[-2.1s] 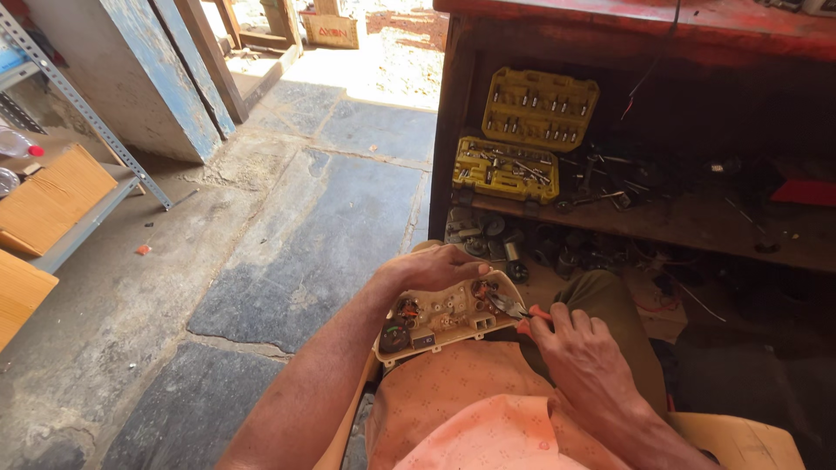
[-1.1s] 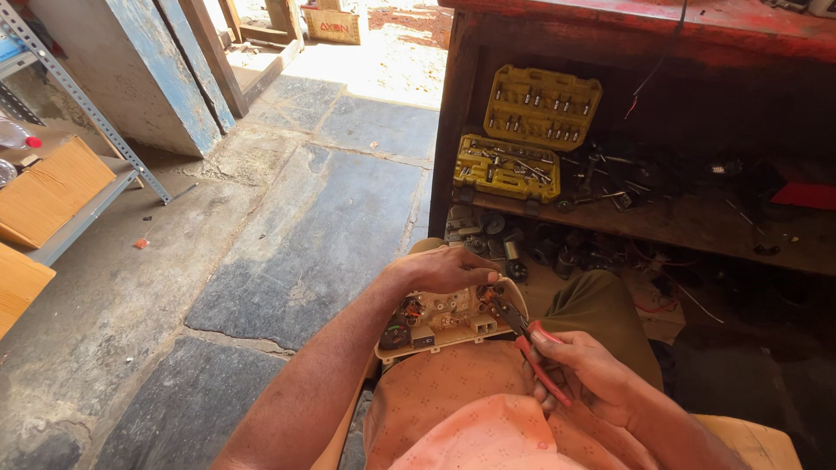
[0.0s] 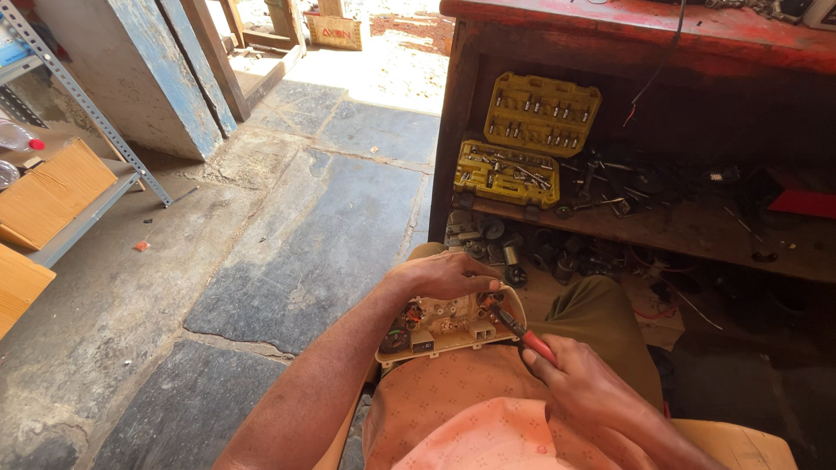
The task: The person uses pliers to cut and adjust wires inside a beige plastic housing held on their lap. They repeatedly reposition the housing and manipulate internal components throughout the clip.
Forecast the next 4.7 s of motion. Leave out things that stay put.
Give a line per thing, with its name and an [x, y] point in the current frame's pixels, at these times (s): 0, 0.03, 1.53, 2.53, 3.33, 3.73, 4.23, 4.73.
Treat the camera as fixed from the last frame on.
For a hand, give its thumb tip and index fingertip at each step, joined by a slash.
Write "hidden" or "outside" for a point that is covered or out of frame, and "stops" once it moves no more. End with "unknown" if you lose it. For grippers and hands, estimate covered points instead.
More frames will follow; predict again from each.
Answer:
beige plastic housing: [449, 321] [450, 322] [489, 331] [493, 332] [493, 336] stops
red-handled pliers: [526, 337] [527, 337] [570, 341] [569, 345] [572, 363] [572, 363] [570, 354] [564, 350]
left hand: [499, 288]/[498, 280] [499, 289]/[498, 280] [541, 291]/[534, 282] [541, 296]/[534, 288] stops
right hand: [527, 351]/[552, 376] [528, 353]/[553, 378] [584, 425]/[593, 345] [573, 369]/[588, 367] [579, 353]/[569, 381] [575, 351]/[587, 389] [579, 374]/[600, 399] [592, 432]/[584, 351]

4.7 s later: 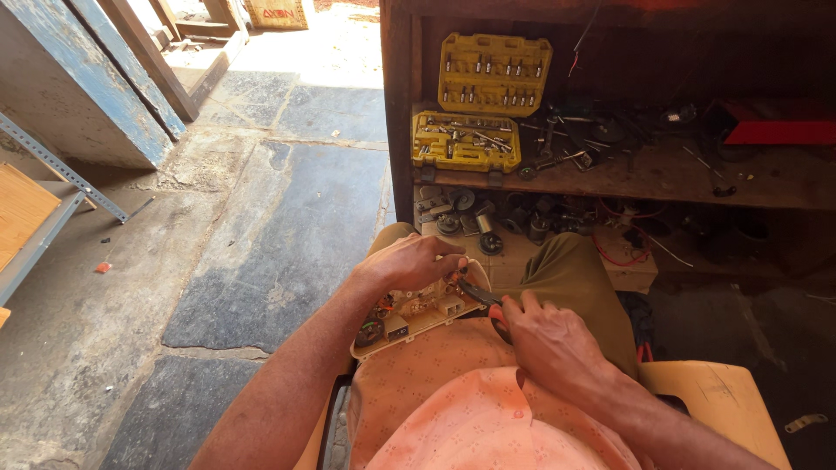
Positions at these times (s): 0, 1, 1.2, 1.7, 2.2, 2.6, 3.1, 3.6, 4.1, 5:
red-handled pliers: [494, 305] [506, 304] [515, 299] [508, 313] [509, 314] [509, 311] [508, 305] [505, 303] [504, 302] [508, 313]
left hand: [463, 260]/[462, 253] [469, 260]/[467, 255] [471, 260]/[467, 255] [474, 264]/[474, 259] [475, 266]/[475, 259] [474, 265]/[473, 257] [477, 266]/[476, 258] [476, 266]/[473, 257] [474, 260]/[472, 254] [477, 264]/[479, 258]
right hand: [525, 377]/[512, 304] [511, 331]/[527, 315] [512, 314]/[526, 335] [515, 303]/[509, 329] [514, 303]/[510, 330] [508, 309]/[525, 337] [510, 319]/[534, 333] [525, 353]/[521, 301] [512, 324]/[522, 305] [513, 300]/[508, 329]

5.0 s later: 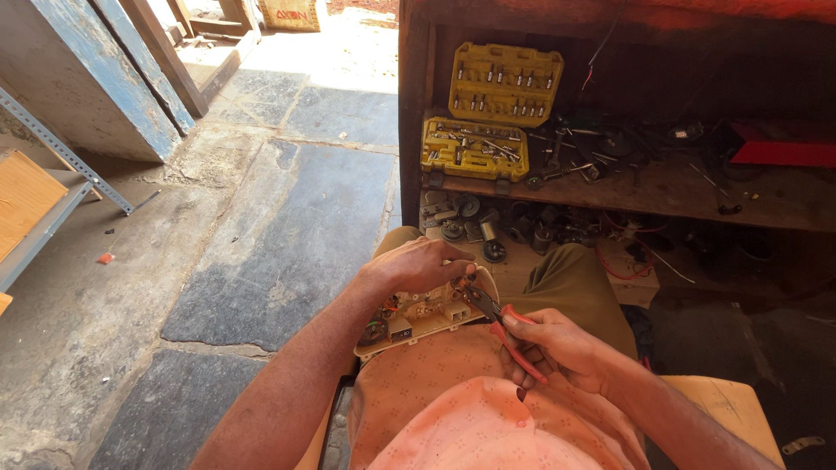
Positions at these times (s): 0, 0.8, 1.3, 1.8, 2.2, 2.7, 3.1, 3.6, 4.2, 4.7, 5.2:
red-handled pliers: [502, 324] [504, 314] [497, 313] [495, 312] [509, 309] [495, 323] [493, 319] [498, 312] stops
right hand: [508, 309]/[501, 341] [501, 327]/[530, 348] [507, 332]/[525, 347] [500, 333]/[519, 336] [506, 303]/[508, 336] [500, 304]/[501, 340] [500, 303]/[501, 340] [494, 317]/[515, 344] [499, 326]/[526, 351] [500, 328]/[523, 331] [499, 325]/[519, 330]

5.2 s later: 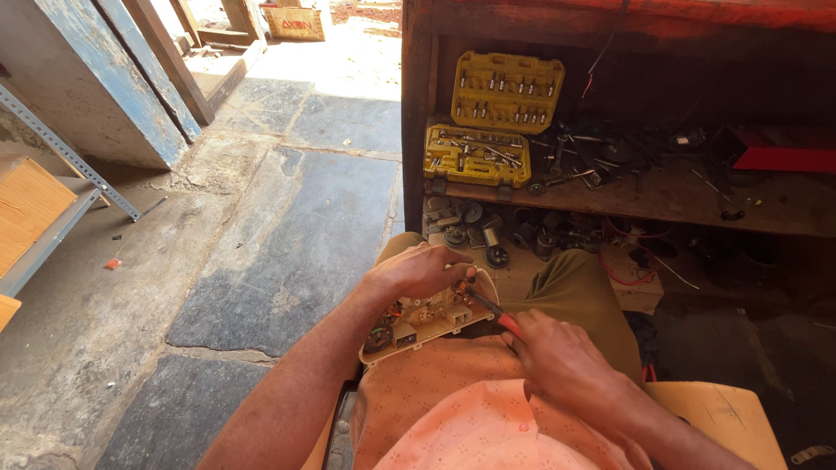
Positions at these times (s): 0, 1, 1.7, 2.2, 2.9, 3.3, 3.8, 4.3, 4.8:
right hand: [506, 336]/[526, 340] [510, 314]/[511, 347] [500, 329]/[518, 354] [505, 338]/[532, 355] [517, 357]/[515, 311] [510, 320]/[510, 348] [506, 316]/[511, 353] [501, 319]/[518, 357] [502, 338]/[529, 360]

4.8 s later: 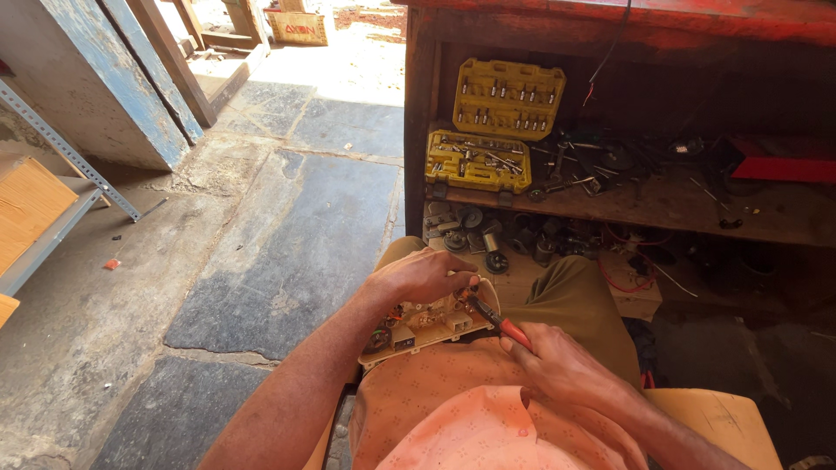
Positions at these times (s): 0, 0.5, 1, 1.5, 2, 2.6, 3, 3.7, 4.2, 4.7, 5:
red-handled pliers: [504, 325] [504, 327] [505, 323] [508, 329] [509, 333] [509, 327] [506, 329] [512, 319] [459, 366] [447, 386] [445, 387]
left hand: [474, 278]/[477, 273] [475, 279]/[477, 273] [473, 277]/[477, 272] [473, 274]/[474, 268] [475, 277]/[478, 272] [478, 284]/[477, 275] [477, 285]/[476, 279] [471, 273]/[470, 267] [469, 257]/[456, 258] [467, 278]/[445, 255] [468, 277]/[448, 254]
right hand: [504, 341]/[530, 362] [509, 349]/[530, 348] [529, 392]/[517, 314] [502, 335]/[515, 363] [512, 327]/[505, 352] [507, 337]/[531, 364] [509, 350]/[536, 367] [525, 387]/[537, 330] [460, 377]/[444, 371] [446, 390]/[453, 413] [448, 386]/[447, 407]

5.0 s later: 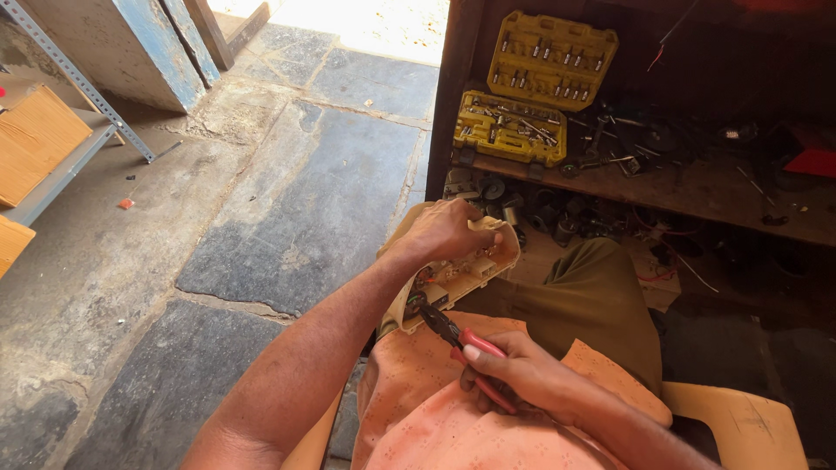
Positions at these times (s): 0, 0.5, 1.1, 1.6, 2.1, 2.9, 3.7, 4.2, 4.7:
beige plastic housing: [455, 272] [466, 264] [466, 266] [464, 266] [463, 264] [457, 262] [459, 262] [473, 247] [476, 253]
red-handled pliers: [465, 349] [472, 342] [468, 342] [464, 342] [463, 337] [464, 341] [459, 337] [469, 329] [473, 329]
left hand: [499, 241]/[477, 216] [507, 229]/[486, 208] [512, 230]/[488, 204] [510, 230]/[493, 207] [510, 231]/[493, 211] [503, 225]/[459, 227] [479, 247]/[455, 238] [482, 231]/[466, 211] [488, 240]/[466, 208]
right hand: [469, 348]/[465, 369] [480, 338]/[473, 365] [474, 329]/[466, 363] [465, 333]/[465, 362] [460, 338]/[469, 371] [472, 336]/[464, 356] [470, 321]/[462, 365] [479, 318]/[469, 353] [480, 314]/[474, 340]

